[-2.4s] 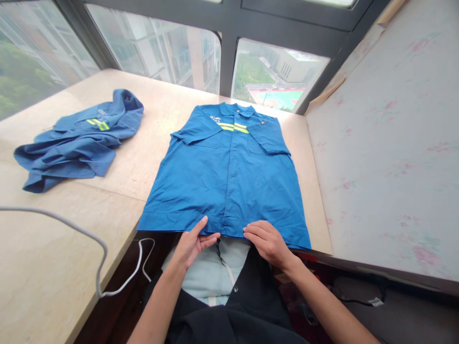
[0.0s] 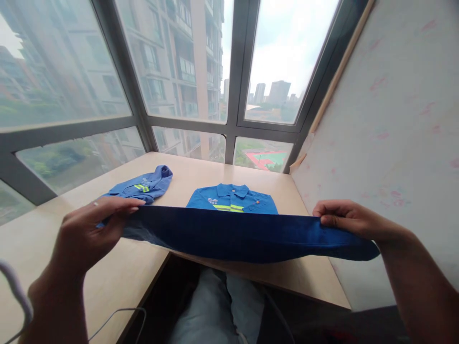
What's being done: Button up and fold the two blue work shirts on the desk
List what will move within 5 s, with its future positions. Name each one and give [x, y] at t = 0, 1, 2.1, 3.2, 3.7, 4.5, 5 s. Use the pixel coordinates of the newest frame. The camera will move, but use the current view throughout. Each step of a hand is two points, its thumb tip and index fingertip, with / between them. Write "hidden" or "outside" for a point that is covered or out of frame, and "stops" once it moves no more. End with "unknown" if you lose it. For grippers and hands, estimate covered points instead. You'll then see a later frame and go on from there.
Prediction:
bright blue work shirt: [235, 224] [233, 219] [235, 218] stops
left hand: [134, 206]/[143, 207] [200, 180]/[201, 183] [225, 190]/[224, 186] [188, 198]/[185, 200] [220, 224]/[218, 214] [185, 225]/[180, 217] [184, 223]/[179, 215]
right hand: [317, 220]/[318, 226] [271, 190]/[273, 194] [244, 188]/[245, 184] [262, 205]/[266, 199] [238, 243]/[240, 226] [296, 253]/[298, 253] [300, 255]/[300, 259]

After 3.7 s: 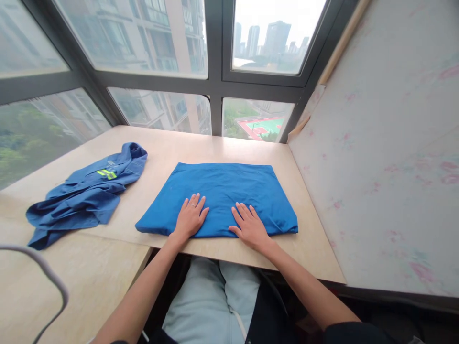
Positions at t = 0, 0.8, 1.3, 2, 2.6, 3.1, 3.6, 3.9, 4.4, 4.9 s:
bright blue work shirt: [222, 196] [223, 199] [222, 199] [220, 199] [223, 199] [226, 200] [231, 202] [234, 201] [234, 201] [232, 206]
left hand: [207, 209]/[205, 197] [165, 215]/[160, 205] [164, 213]/[159, 202] unknown
right hand: [229, 228]/[231, 209] [293, 234]/[294, 232] [297, 235]/[295, 238] [300, 232]/[298, 235] [296, 240]/[294, 228] [302, 235]/[301, 239] [296, 224]/[296, 211] [237, 219]/[236, 201] [263, 224]/[259, 211] [274, 226]/[270, 216]

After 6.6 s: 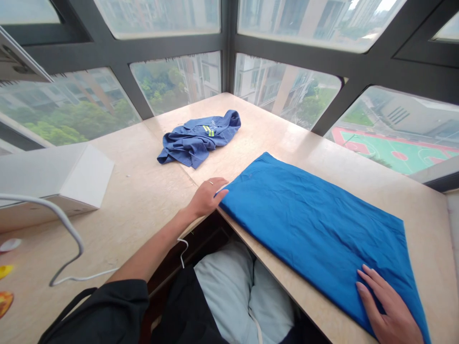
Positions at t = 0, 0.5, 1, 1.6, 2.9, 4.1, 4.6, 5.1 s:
bright blue work shirt: [318, 230] [318, 230] [318, 230] [318, 230] [295, 218] [309, 225] [294, 200] [292, 213]
left hand: [227, 191]/[230, 183] [236, 209]/[239, 194] [232, 203]/[236, 191] [235, 199]/[232, 191] [233, 188]/[233, 188] [269, 198]/[272, 183] [337, 242]/[367, 215] [336, 271]/[350, 248]
right hand: [358, 290]/[355, 271] [359, 285]/[355, 269] [395, 304]/[392, 286] [433, 322]/[437, 305] [301, 187]/[308, 179] [288, 157]/[293, 155] [320, 150]/[323, 148] [330, 190]/[329, 189]

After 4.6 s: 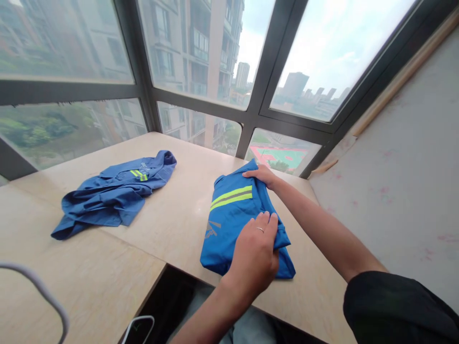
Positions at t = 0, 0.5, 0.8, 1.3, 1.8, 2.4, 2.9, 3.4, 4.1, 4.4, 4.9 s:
bright blue work shirt: [240, 220] [243, 231] [250, 230] [248, 229] [252, 228] [252, 229] [251, 230] [252, 231] [256, 239] [256, 239] [258, 243]
left hand: [271, 244]/[278, 215] [284, 265]/[284, 240] [292, 264]/[293, 243] [286, 277]/[295, 261] [241, 259]/[235, 234] [212, 268]/[222, 245] [212, 263]/[217, 253] [211, 263]/[215, 256] [212, 252]/[212, 236] [236, 202]/[232, 207] [247, 205]/[241, 204]
right hand: [243, 176]/[245, 174] [261, 201]/[260, 199] [267, 197]/[265, 196] [265, 199]/[264, 194] [255, 217]/[260, 202] [257, 223]/[260, 211] [257, 223]/[261, 213] [258, 223]/[261, 213] [258, 228]/[261, 217] [259, 233]/[263, 221] [263, 239]/[266, 224]

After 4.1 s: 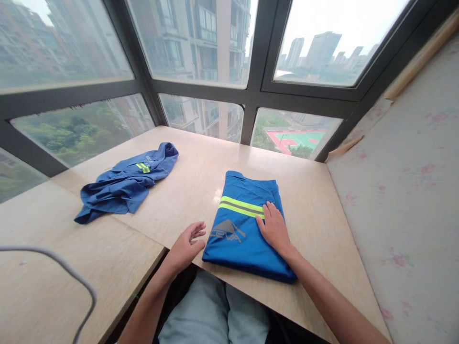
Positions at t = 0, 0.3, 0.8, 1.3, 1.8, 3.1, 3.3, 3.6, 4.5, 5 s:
bright blue work shirt: [248, 226] [248, 226] [253, 232] [253, 234] [252, 233] [252, 237] [252, 237] [254, 238] [310, 226] [310, 227]
left hand: [204, 239]/[206, 224] [231, 190]/[228, 195] [245, 193]/[240, 193] [237, 184]/[233, 193] [232, 216]/[224, 215] [226, 267]/[222, 264] [225, 264]/[223, 263] [223, 246]/[225, 253] [285, 235]/[290, 214] [299, 259]/[299, 235]
right hand: [257, 216]/[263, 205] [258, 222]/[264, 209] [262, 228]/[267, 213] [262, 229]/[267, 214] [263, 229]/[268, 214] [263, 229]/[268, 214] [263, 229]/[268, 213] [265, 233]/[271, 218] [321, 220]/[321, 212] [314, 218]/[315, 209]

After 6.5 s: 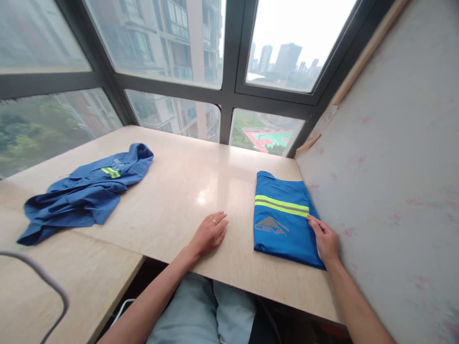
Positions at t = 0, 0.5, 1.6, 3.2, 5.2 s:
darker blue work shirt: [90, 191] [90, 191] [89, 196] [225, 203] [182, 222]
left hand: [224, 230]/[229, 223] [158, 226]/[156, 216] [157, 225]/[159, 214] [227, 231]/[212, 208] [148, 228]/[138, 223]
right hand: [311, 220]/[307, 217] [248, 198]/[249, 201] [114, 180]/[117, 184] [260, 180]/[257, 181] [226, 181]/[236, 184]

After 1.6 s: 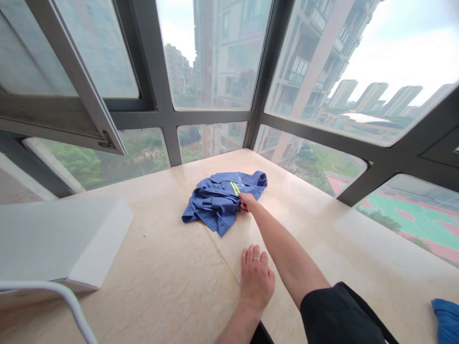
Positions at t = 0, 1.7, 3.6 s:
darker blue work shirt: [222, 199] outside [352, 335]
left hand: [265, 267]/[268, 254] outside/[357, 312] [288, 288]/[270, 267]
right hand: [237, 193]/[239, 198] outside [401, 288]/[426, 309]

